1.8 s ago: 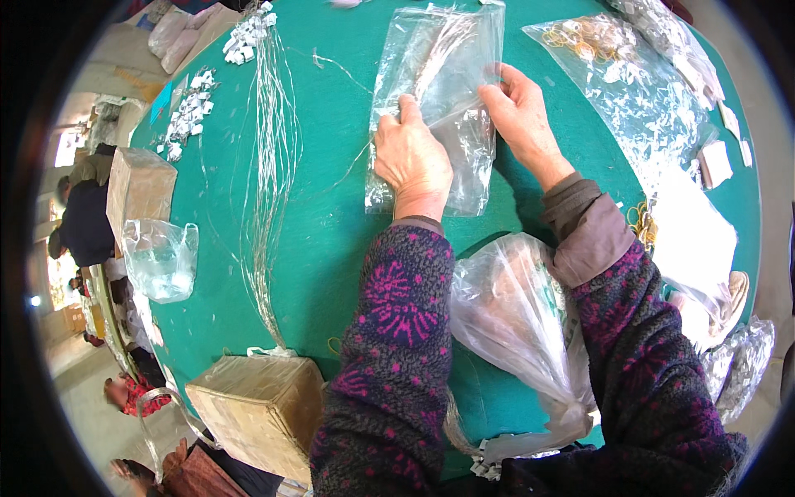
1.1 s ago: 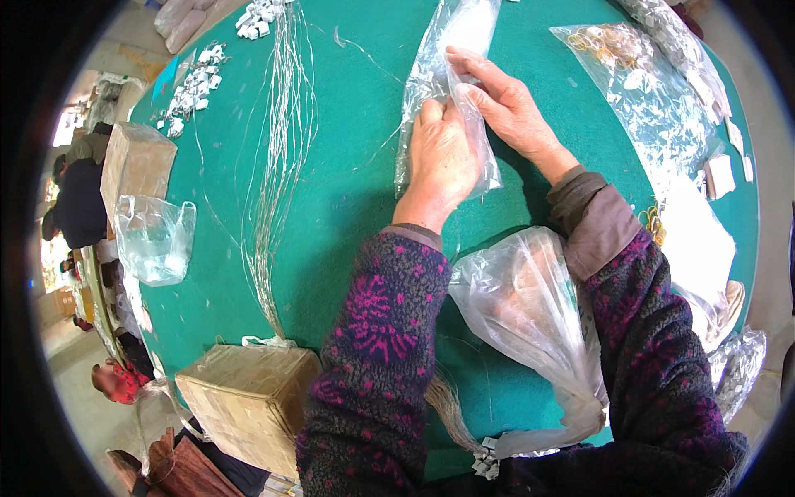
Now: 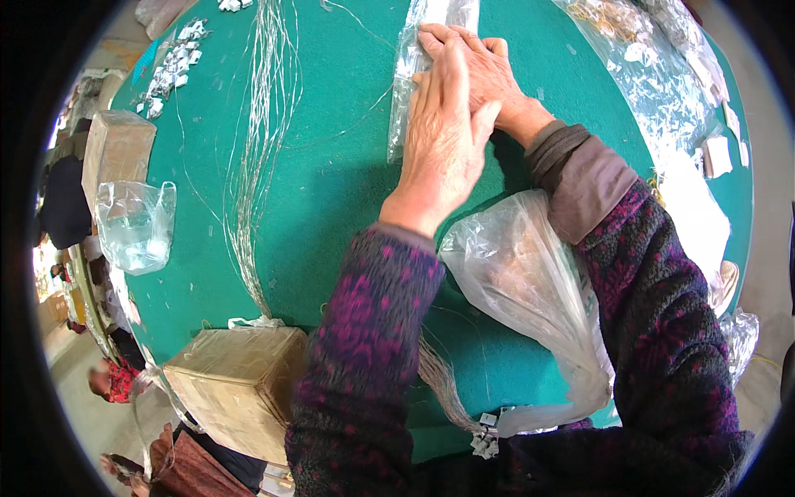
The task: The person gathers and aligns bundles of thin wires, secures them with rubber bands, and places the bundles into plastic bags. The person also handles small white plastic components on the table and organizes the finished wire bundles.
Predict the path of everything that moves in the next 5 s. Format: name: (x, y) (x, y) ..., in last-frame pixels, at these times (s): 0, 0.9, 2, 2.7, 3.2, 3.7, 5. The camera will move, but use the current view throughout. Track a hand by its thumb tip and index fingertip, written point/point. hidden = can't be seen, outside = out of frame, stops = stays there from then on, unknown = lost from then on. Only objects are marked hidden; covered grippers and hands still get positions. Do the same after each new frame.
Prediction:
clear plastic sleeve bag: (422, 62) (464, 127) (442, 32) (415, 63) (407, 72) (411, 78) (427, 127)
filled translucent white carrier bag: (528, 280) (528, 280) (607, 317) outside (465, 24) (447, 17) (504, 129)
left hand: (493, 108)/(455, 44) (478, 124)/(447, 69) (481, 127)/(449, 73) (481, 132)/(452, 86) (469, 119)/(449, 97) (456, 120)/(452, 110) (174, 185)/(140, 160)
right hand: (427, 78)/(424, 39) (506, 29)/(477, 2) (661, 343)/(653, 315) outside (539, 87)/(542, 26) (527, 46)/(528, 34) (555, 152)/(560, 118)

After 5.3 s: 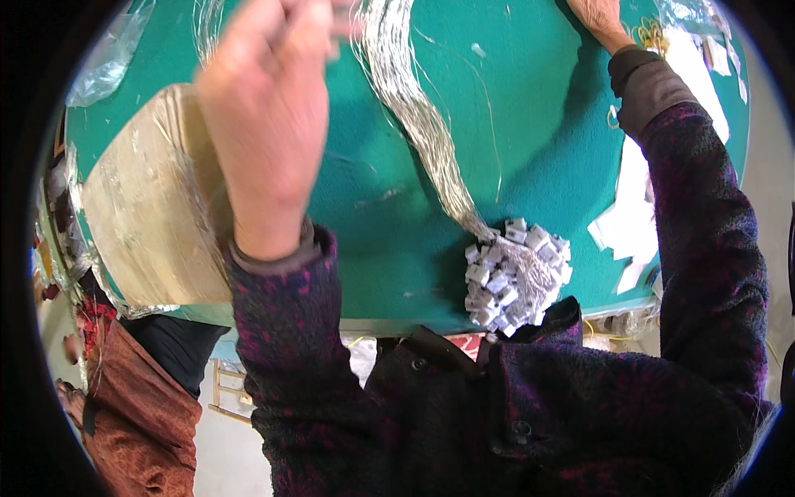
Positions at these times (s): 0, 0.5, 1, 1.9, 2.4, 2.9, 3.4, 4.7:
thick silver wire bundle with white plastic ends: (460, 205) (488, 223) (505, 245) (503, 262) (480, 296) (487, 314) (480, 280) (477, 315)
black twist tie: hidden hidden (504, 242) (504, 242) (504, 242) (480, 243) (481, 233) (471, 248)
left hand: (314, 13)/(332, 6) (484, 247)/(484, 223) (496, 283)/(505, 243) (453, 246)/(459, 225) (472, 254)/(477, 241) (485, 263)/(476, 257) (483, 224)/(469, 228) (465, 268)/(465, 255)
right hand: outside (571, 130)/(556, 87) (537, 289)/(518, 248) (514, 247)/(500, 214) (486, 258)/(467, 232) (497, 266)/(496, 239) (497, 246)/(493, 261) (499, 266)/(494, 257)

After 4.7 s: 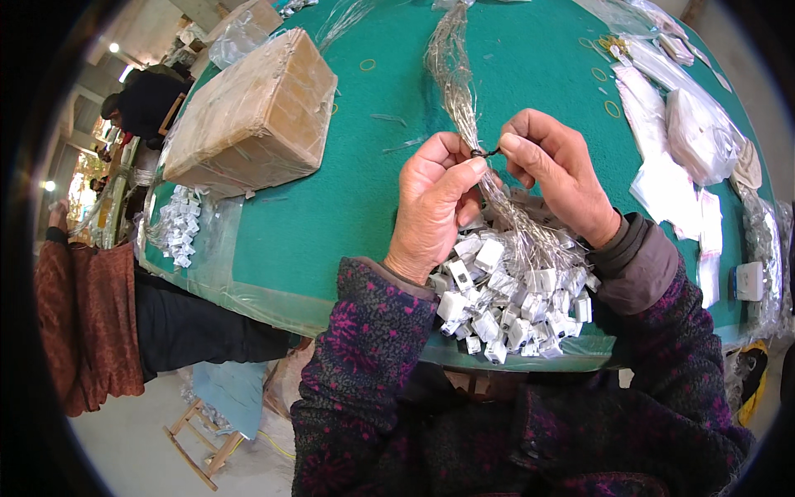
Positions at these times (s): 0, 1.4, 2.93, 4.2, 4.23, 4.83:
left hand: (476, 161)/(476, 156) (489, 164)/(466, 140) (494, 171)/(483, 171) (485, 161)/(488, 162) (485, 162)/(489, 162) (481, 156)/(491, 154)
right hand: (508, 137)/(508, 154) (495, 151)/(501, 142) (499, 160)/(495, 154) (502, 151)/(497, 154) (502, 152)/(497, 155) (513, 144)/(507, 154)

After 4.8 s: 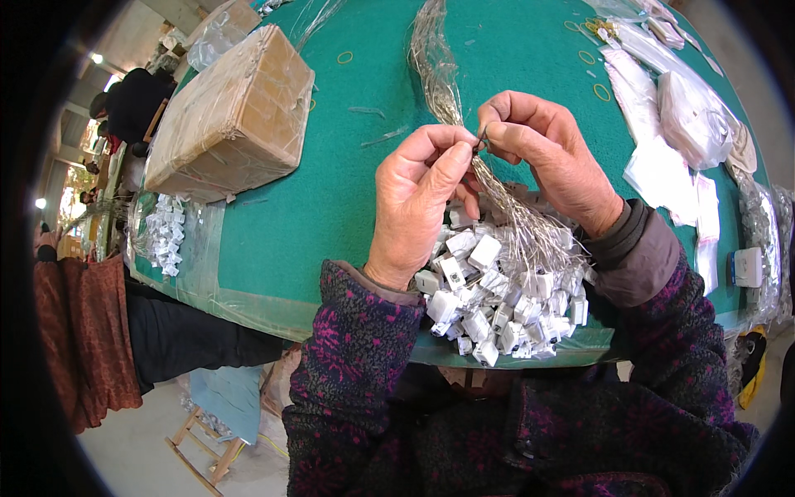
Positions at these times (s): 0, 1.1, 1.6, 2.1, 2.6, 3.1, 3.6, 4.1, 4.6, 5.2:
black twist tie: (479, 139) (467, 154) (469, 148) (470, 148) (470, 147) (473, 150) (474, 145) (468, 155) stops
left hand: (461, 144)/(473, 142) (476, 157)/(466, 147) (465, 155)/(463, 142) (477, 166)/(469, 167) (457, 144)/(460, 137) (468, 155)/(469, 147) (461, 150)/(467, 143) (451, 143)/(462, 147) (447, 141)/(457, 135) (446, 142)/(461, 133)
right hand: (495, 130)/(489, 141) (478, 155)/(481, 142) (483, 153)/(480, 142) (474, 151)/(475, 141) (477, 135)/(472, 138) (476, 135)/(471, 140) (482, 142)/(478, 139) (484, 145)/(475, 129) (480, 151)/(470, 132) (485, 155)/(470, 137)

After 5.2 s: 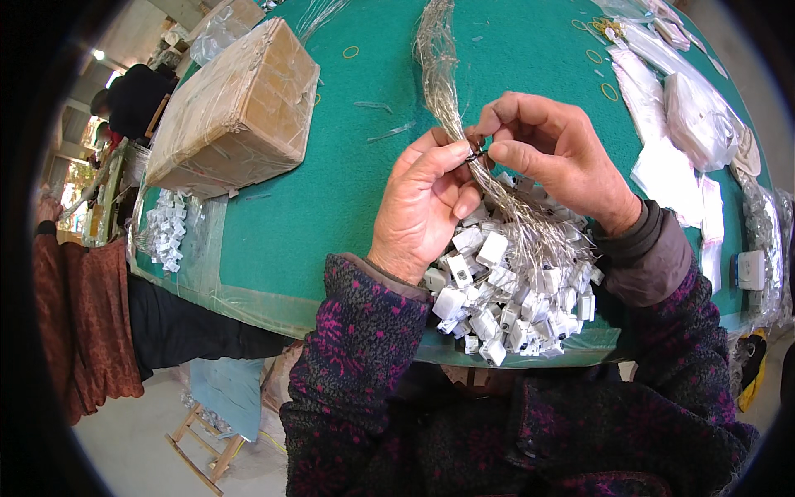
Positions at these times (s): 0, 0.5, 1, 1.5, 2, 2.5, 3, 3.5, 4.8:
thick silver wire bundle with white plastic ends: (492, 186) (498, 189) (500, 192) (507, 196) (504, 185) (495, 192) (499, 189) (494, 192) (503, 189)
black twist tie: (478, 150) (478, 152) (483, 157) (483, 145) (483, 134) (481, 144) (482, 132) hidden hidden
left hand: (456, 138)/(470, 129) (461, 139)/(446, 121) (478, 156)/(472, 147) (489, 165)/(488, 160) (464, 140)/(473, 134) (474, 149)/(472, 147) (462, 139)/(482, 129) (458, 129)/(475, 135) (468, 138)/(482, 149)
right hand: (495, 152)/(480, 133) (496, 153)/(481, 140) (491, 152)/(488, 124) (482, 138)/(488, 122) (490, 121)/(506, 114) (483, 134)/(498, 107) (489, 144)/(480, 98) (484, 152)/(477, 108) (508, 113)/(478, 77)

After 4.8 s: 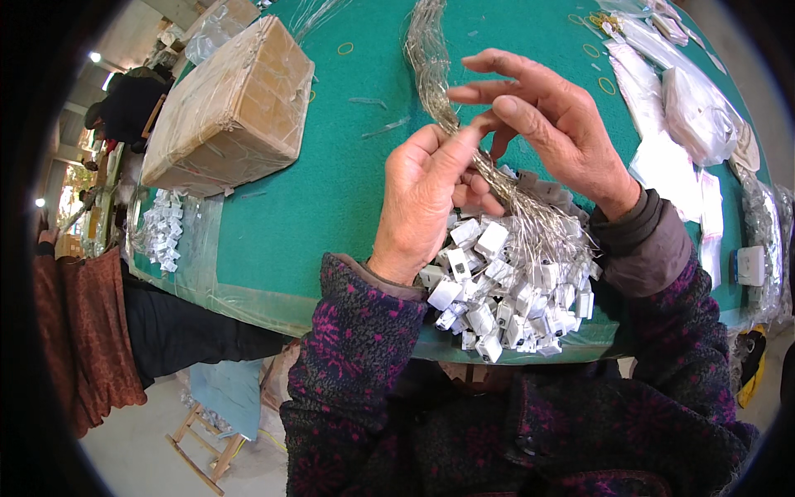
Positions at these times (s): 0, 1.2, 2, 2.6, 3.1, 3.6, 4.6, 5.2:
thick silver wire bundle with white plastic ends: (499, 184) (505, 186) (505, 175) (503, 188) (497, 181) (505, 181) (528, 174) (538, 200)
left hand: (464, 133)/(478, 143) (461, 142)/(457, 135) (464, 151)/(479, 114) (461, 148)/(462, 143) (458, 148)/(456, 162) (429, 141)/(431, 147) (525, 179)/(525, 150) (515, 209)/(534, 160)
right hand: (504, 107)/(474, 71) (493, 165)/(485, 106) (496, 127)/(496, 108) (481, 157)/(482, 129) (474, 184)/(489, 176) (513, 131)/(498, 92) (655, 371)/(661, 369) (560, 255)/(569, 168)

